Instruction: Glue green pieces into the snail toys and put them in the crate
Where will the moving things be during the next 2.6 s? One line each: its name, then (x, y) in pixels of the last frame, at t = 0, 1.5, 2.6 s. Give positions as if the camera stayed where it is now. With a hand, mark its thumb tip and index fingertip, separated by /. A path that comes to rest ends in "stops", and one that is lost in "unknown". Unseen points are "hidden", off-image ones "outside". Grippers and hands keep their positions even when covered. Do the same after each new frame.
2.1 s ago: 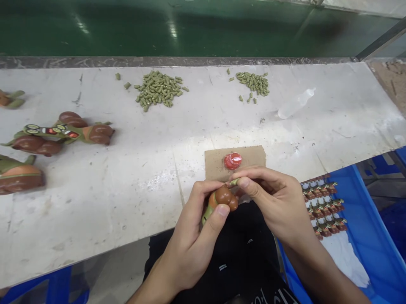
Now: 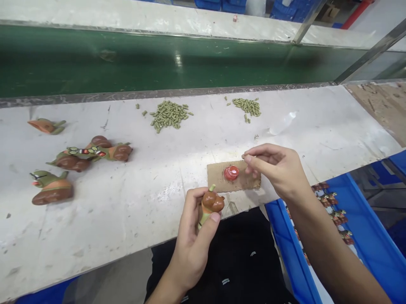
brown and green snail toy: (211, 204) (215, 206) (228, 220)
small green piece: (213, 187) (215, 192) (231, 211)
small green piece: (244, 157) (230, 194) (238, 209)
left hand: (213, 205)/(213, 198) (224, 210)/(223, 199) (232, 223)/(236, 213)
right hand: (241, 160)/(245, 159) (230, 192)/(231, 191) (238, 212)/(235, 209)

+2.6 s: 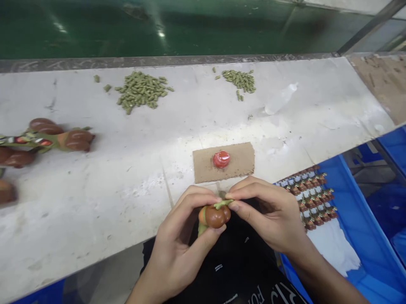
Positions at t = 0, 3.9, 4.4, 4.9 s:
brown and green snail toy: (214, 216) (325, 208) hidden hidden
brown and green snail toy: (6, 191) (6, 191) (6, 191) outside
left hand: (220, 218)/(223, 208) (242, 217)/(232, 216) (231, 245)/(232, 255) outside
right hand: (226, 206)/(222, 204) (344, 204)/(344, 207) unknown

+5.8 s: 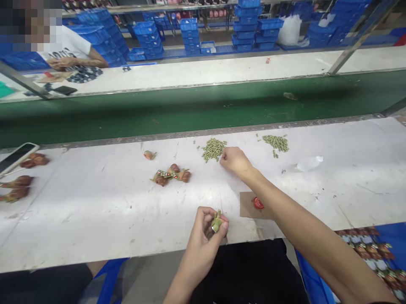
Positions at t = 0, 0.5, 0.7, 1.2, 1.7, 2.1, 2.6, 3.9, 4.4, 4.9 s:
brown and green snail toy: (216, 225) (249, 247) (250, 238) (252, 234) (246, 224) (250, 224) (254, 226) (263, 221) stops
small green piece: hidden (266, 241) (266, 238) (270, 234) (268, 216) (270, 198) (269, 199) (270, 213) (268, 214) (266, 215)
left hand: (223, 216)/(215, 218) (267, 238)/(267, 253) (266, 234)/(264, 248) (268, 235)/(264, 243) (251, 226)/(253, 221) (254, 223)/(245, 225) (261, 225)/(254, 219) (267, 221)/(265, 214) (266, 224)/(265, 215) (262, 224)/(262, 216)
right hand: (216, 156)/(219, 157) (264, 243)/(263, 243) (263, 238)/(263, 235) (266, 237)/(266, 228) (267, 214)/(266, 213) (274, 198)/(267, 200) (271, 198)/(264, 201) (270, 212)/(270, 212) (268, 214)/(268, 215) (266, 217)/(264, 216)

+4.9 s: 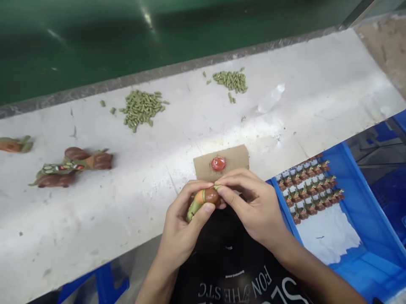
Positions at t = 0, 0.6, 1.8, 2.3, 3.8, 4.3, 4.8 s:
brown and green snail toy: (205, 200) (180, 199) (193, 194) (196, 187) (213, 194) (226, 204) (285, 221)
small green piece: (216, 187) (181, 180) hidden hidden (216, 177) (232, 190) hidden
small green piece: hidden (229, 98) (219, 190) (228, 162) (227, 182) (243, 192) hidden
left hand: (214, 200)/(214, 189) (182, 191)/(189, 195) (221, 183)/(207, 191) (208, 185)/(208, 183) (223, 192)/(216, 183) (232, 205)/(232, 193) (302, 227)/(291, 223)
right hand: (218, 189)/(213, 189) (237, 100)/(228, 99) (217, 191)/(219, 188) (230, 161)/(225, 162) (227, 181)/(225, 182) (242, 191)/(241, 194) (301, 232)/(291, 210)

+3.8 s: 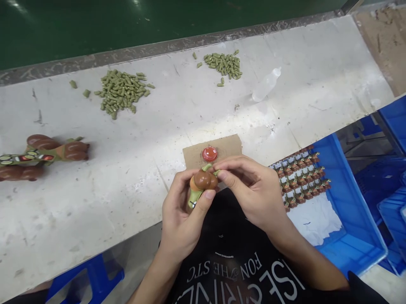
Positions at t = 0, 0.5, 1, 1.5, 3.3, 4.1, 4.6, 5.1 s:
brown and green snail toy: (202, 186) (216, 196) (275, 212) (296, 224) hidden hidden hidden hidden
brown and green snail toy: (72, 151) (72, 151) hidden hidden (115, 172) (184, 203) (193, 201) (201, 188)
small green piece: (206, 168) (223, 181) hidden hidden hidden hidden hidden hidden
small green piece: (216, 173) (233, 183) hidden hidden hidden hidden hidden hidden
small green piece: hidden hidden hidden hidden hidden (191, 188) (211, 186) (214, 152)
left hand: (213, 184)/(205, 174) (223, 197)/(222, 184) (292, 216)/(282, 213) (280, 211)/(266, 208) (112, 178)/(107, 172) (192, 186)/(194, 193) (210, 187)/(213, 193) (201, 184)/(209, 182)
right hand: (217, 172)/(214, 173) (233, 182)/(231, 184) (291, 221)/(282, 201) (289, 214)/(292, 215) (128, 113)/(129, 114) (189, 185)/(186, 186) (210, 183)/(209, 184) (221, 150)/(212, 157)

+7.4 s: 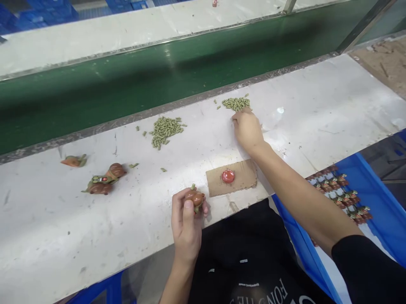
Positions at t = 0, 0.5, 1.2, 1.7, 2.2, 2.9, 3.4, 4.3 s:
brown and green snail toy: (195, 201) (190, 205) (221, 210) (222, 208) (223, 206) (223, 205) (226, 212) (255, 240)
small green piece: (193, 187) (188, 186) (221, 190) (221, 191) (222, 192) (219, 193) (226, 200) hidden
small green piece: hidden (241, 140) (242, 200) (241, 182) (231, 175) (235, 193) (235, 200) hidden
left hand: (189, 197)/(195, 195) (206, 198)/(197, 194) (238, 202)/(228, 200) (230, 204)/(227, 202) (232, 204)/(232, 206) (232, 206)/(230, 196) (237, 211)/(233, 202) (274, 238)/(264, 223)
right hand: (239, 123)/(229, 125) (241, 144)/(238, 146) (241, 200)/(242, 200) (239, 184)/(239, 185) (234, 175)/(229, 179) (233, 190)/(234, 192) (236, 198)/(231, 202) (265, 240)/(253, 233)

